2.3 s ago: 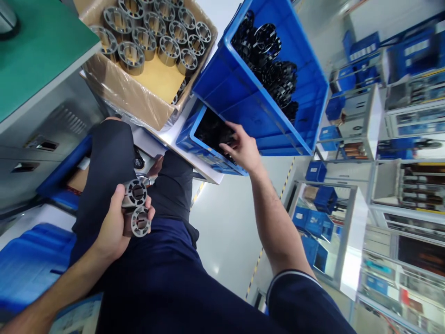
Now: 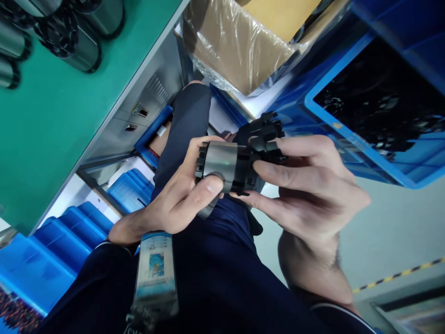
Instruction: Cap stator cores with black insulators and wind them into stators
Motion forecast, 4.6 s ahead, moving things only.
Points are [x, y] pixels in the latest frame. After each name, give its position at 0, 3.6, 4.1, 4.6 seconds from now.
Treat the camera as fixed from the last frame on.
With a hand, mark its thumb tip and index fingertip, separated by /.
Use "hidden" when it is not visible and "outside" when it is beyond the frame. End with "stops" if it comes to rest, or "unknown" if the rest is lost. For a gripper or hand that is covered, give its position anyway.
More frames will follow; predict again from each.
steel stator core: [207, 208] [63, 135] [36, 77] hidden
left hand: [210, 179]/[230, 146] [81, 139]/[59, 122] [62, 83]/[25, 53] [45, 33]/outside

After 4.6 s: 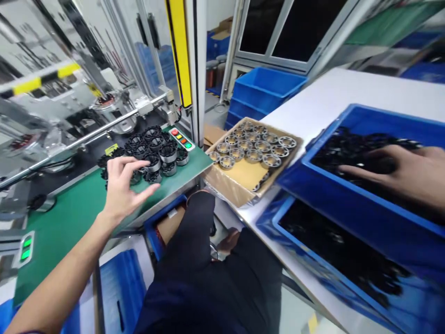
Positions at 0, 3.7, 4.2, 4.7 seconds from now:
steel stator core: hidden [210, 245] [211, 249] [201, 235]
black plastic insulator cap: hidden [222, 253] [223, 257] [212, 238]
left hand: [155, 180]/[147, 163] [207, 243]/[215, 234] [210, 251]/[218, 240] [198, 230]/[212, 230]
right hand: [338, 158]/[360, 158] [211, 273]/[224, 237] [212, 278]/[227, 240] [233, 274]/[217, 243]

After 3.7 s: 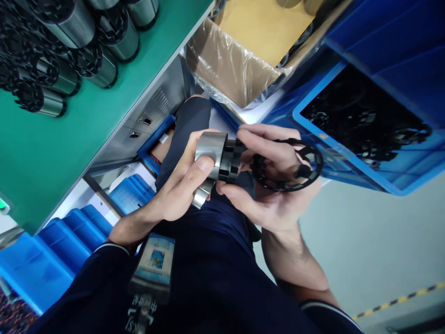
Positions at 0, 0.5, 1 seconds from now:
steel stator core: [211, 154] [212, 158] [196, 145]
steel stator core: [202, 194] [201, 198] [197, 186]
black plastic insulator cap: [232, 160] [234, 163] [212, 145]
black plastic insulator ring: [287, 165] [287, 174] [283, 162]
left hand: [205, 152]/[216, 140] [211, 162]/[221, 146] [190, 139]/[211, 137]
right hand: [214, 186]/[237, 134] [215, 190]/[245, 136] [250, 181]/[221, 149]

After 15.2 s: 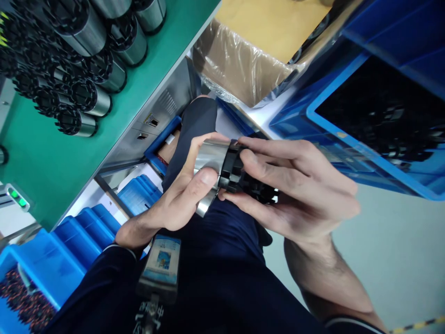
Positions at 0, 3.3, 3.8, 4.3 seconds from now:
steel stator core: [211, 162] [199, 153] [221, 205] hidden
steel stator core: [206, 202] [235, 182] [222, 173] hidden
black plastic insulator cap: [233, 167] [203, 136] hidden hidden
black plastic insulator cap: [259, 187] [240, 168] hidden hidden
left hand: [212, 166]/[227, 140] [209, 152]/[205, 135] [210, 153]/[230, 163] unknown
right hand: [222, 188]/[246, 153] [207, 194]/[229, 167] [257, 168]/[262, 158] [333, 135]/[347, 120]

